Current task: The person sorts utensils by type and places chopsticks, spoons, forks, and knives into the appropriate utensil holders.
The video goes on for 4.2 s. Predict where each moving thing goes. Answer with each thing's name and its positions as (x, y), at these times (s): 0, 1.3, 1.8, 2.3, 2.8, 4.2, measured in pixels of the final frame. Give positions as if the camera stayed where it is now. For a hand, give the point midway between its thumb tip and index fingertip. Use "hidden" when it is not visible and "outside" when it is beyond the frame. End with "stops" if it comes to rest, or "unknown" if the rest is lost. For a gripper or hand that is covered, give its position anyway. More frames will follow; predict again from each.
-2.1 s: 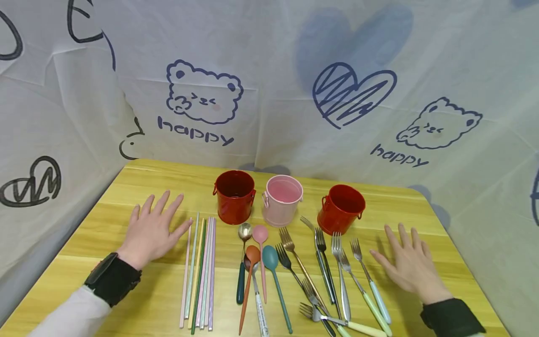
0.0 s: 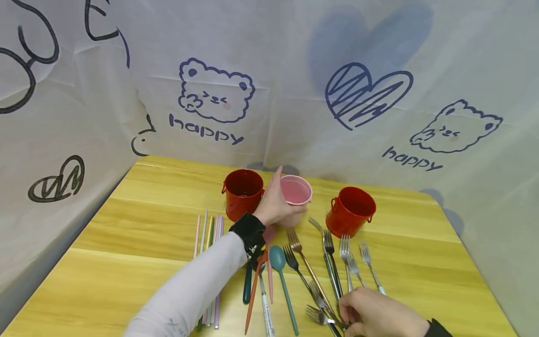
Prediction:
fork with cream handle: (335, 323) (343, 323) (351, 315) (353, 267) (333, 210) (285, 187)
right hand: (340, 320) (335, 320) (335, 312) (330, 265) (324, 203) (301, 180)

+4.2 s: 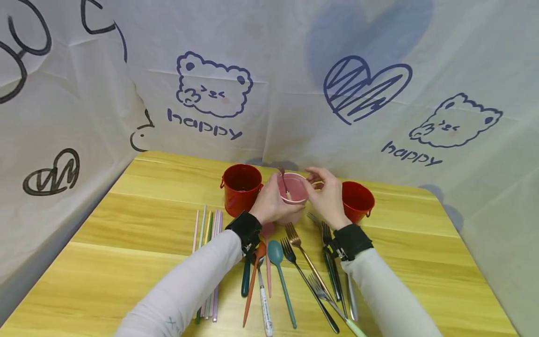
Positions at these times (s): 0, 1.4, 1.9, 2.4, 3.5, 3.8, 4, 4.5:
all-silver fork: (350, 288) (350, 288) (350, 288) (350, 288) (350, 278) (350, 277) (349, 276) (348, 271)
right hand: (299, 175) (327, 231) (340, 244) (344, 258) (342, 269) (342, 268) (341, 268) (339, 263)

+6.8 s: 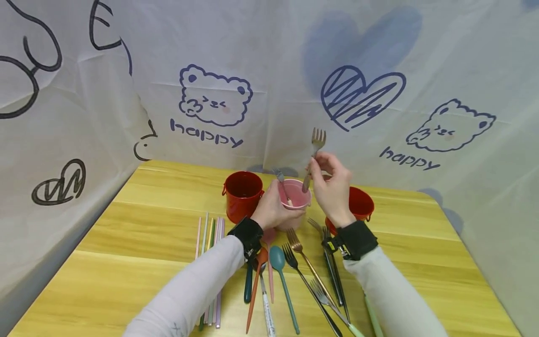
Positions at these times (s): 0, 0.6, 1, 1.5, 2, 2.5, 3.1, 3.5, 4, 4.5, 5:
all-silver fork: (312, 160) (286, 184) stops
fork with light green handle: (369, 307) (369, 307) (369, 307) (369, 307) (369, 307) (369, 307) (366, 296) (368, 294) (368, 295) (365, 291) (357, 281)
right hand: (306, 161) (302, 184) (313, 199) (330, 225) (353, 251) (357, 276) (355, 284) (354, 283) (354, 280) (350, 276) (343, 268)

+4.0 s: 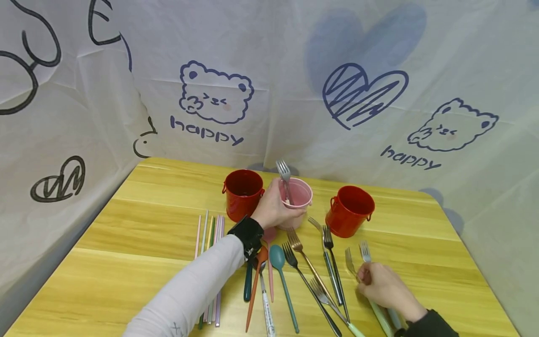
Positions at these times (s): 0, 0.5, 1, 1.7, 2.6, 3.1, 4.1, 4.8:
fork with light green handle: (368, 295) (365, 291) (357, 281) (335, 249) (326, 176) (311, 165) (287, 188) (287, 188)
right hand: (354, 278) (350, 275) (342, 267) (324, 234) (321, 167) (308, 159) (310, 203) (324, 235)

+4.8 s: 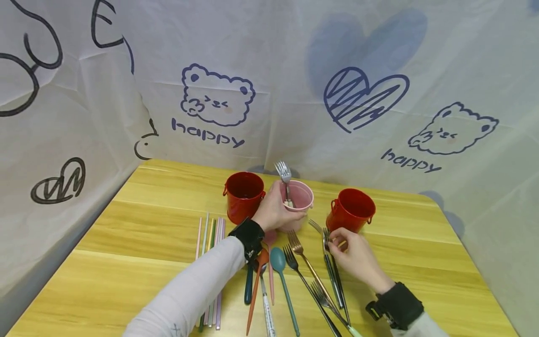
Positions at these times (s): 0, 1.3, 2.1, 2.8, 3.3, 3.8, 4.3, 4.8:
fork with light blue handle: (380, 287) (380, 287) (381, 288) (377, 284) (365, 268) (346, 248) (330, 213) (320, 173)
right hand: (325, 238) (364, 271) (363, 272) (355, 267) (347, 254) (331, 235) (321, 202) (314, 166)

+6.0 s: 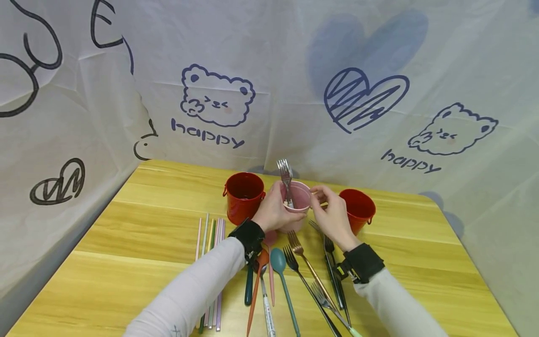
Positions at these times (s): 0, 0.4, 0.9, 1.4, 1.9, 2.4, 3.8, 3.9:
right hand: (307, 192) (308, 209) (317, 229) (330, 249) (328, 265) (330, 269) stops

